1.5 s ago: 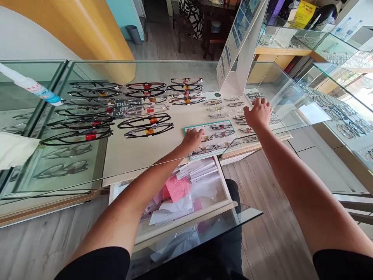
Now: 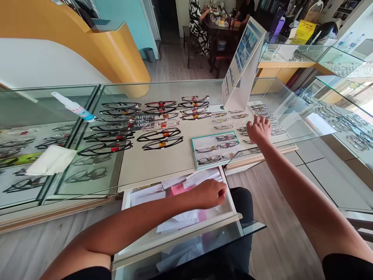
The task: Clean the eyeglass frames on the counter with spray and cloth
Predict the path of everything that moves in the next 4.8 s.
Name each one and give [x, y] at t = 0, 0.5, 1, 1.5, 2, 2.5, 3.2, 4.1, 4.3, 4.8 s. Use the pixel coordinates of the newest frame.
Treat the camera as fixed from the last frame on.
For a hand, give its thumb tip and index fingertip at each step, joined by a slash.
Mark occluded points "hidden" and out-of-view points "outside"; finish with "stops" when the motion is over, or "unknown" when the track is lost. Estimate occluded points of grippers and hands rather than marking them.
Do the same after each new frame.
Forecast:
thin dark-rimmed eyeglasses: [196, 116] [198, 115] [213, 123] [217, 182] [211, 143] [211, 143] [208, 142] stops
left hand: [221, 196]/[220, 198] [198, 123]/[195, 126] [208, 131]/[207, 131] [215, 196]/[217, 187] [205, 150]/[209, 145] [209, 147]/[207, 147] [217, 182]/[216, 177] [125, 170]/[126, 167] [124, 171]/[125, 168] [128, 171]/[127, 169]
right hand: [249, 122]/[254, 116] [249, 122]/[252, 118] [248, 122]/[252, 119] [248, 121]/[253, 118] [248, 122]/[252, 119] [248, 121]/[252, 118] [248, 122]/[252, 119] [214, 112]/[212, 113] [199, 108]/[197, 108] [198, 110]/[198, 112]

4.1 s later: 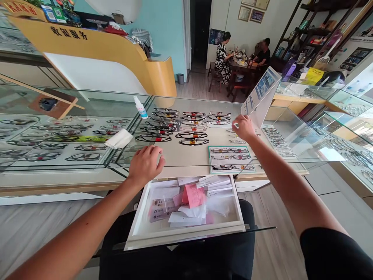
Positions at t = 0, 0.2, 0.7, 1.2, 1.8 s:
bunch of dark eyeglasses with colored tags: [219, 121] [219, 121] [217, 119] [223, 170] [206, 152]
right hand: [234, 125]/[231, 126] [221, 120]/[220, 120] [220, 122]/[220, 124] [224, 170]/[224, 176] [210, 154]/[208, 156]

